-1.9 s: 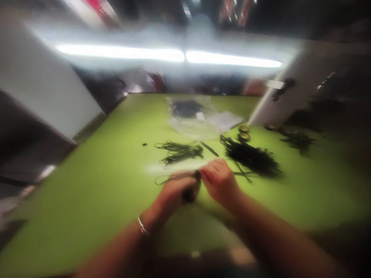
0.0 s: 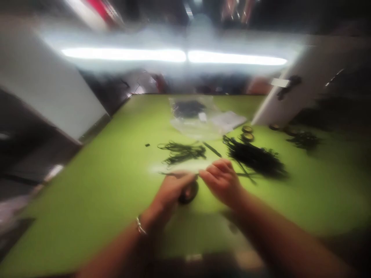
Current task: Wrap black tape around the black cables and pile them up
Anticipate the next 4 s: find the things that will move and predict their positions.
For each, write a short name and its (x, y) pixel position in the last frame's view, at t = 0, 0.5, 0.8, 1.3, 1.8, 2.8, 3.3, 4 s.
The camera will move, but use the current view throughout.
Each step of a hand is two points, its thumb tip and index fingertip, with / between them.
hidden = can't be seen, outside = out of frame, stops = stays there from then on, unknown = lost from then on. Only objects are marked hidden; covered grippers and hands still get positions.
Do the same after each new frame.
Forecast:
black tape roll: (188, 192) (189, 190) (190, 190) hidden hidden hidden (186, 191) (191, 179)
folded black cable: (191, 175) (194, 175) (194, 175) (193, 176) (195, 178) (195, 176) (197, 176) (199, 173)
left hand: (198, 172)/(195, 184) (201, 176)/(201, 178) (196, 171)/(195, 183) (198, 177)/(197, 181) (200, 184)/(202, 180) (197, 177)/(196, 180) (196, 175)/(196, 185) (198, 181)/(200, 175)
right hand: (204, 174)/(200, 175) (202, 175)/(205, 182) (202, 175)/(206, 182) (201, 177)/(201, 181) (206, 176)/(210, 184) (201, 178)/(202, 179) (208, 173)/(202, 174) (204, 174)/(204, 178)

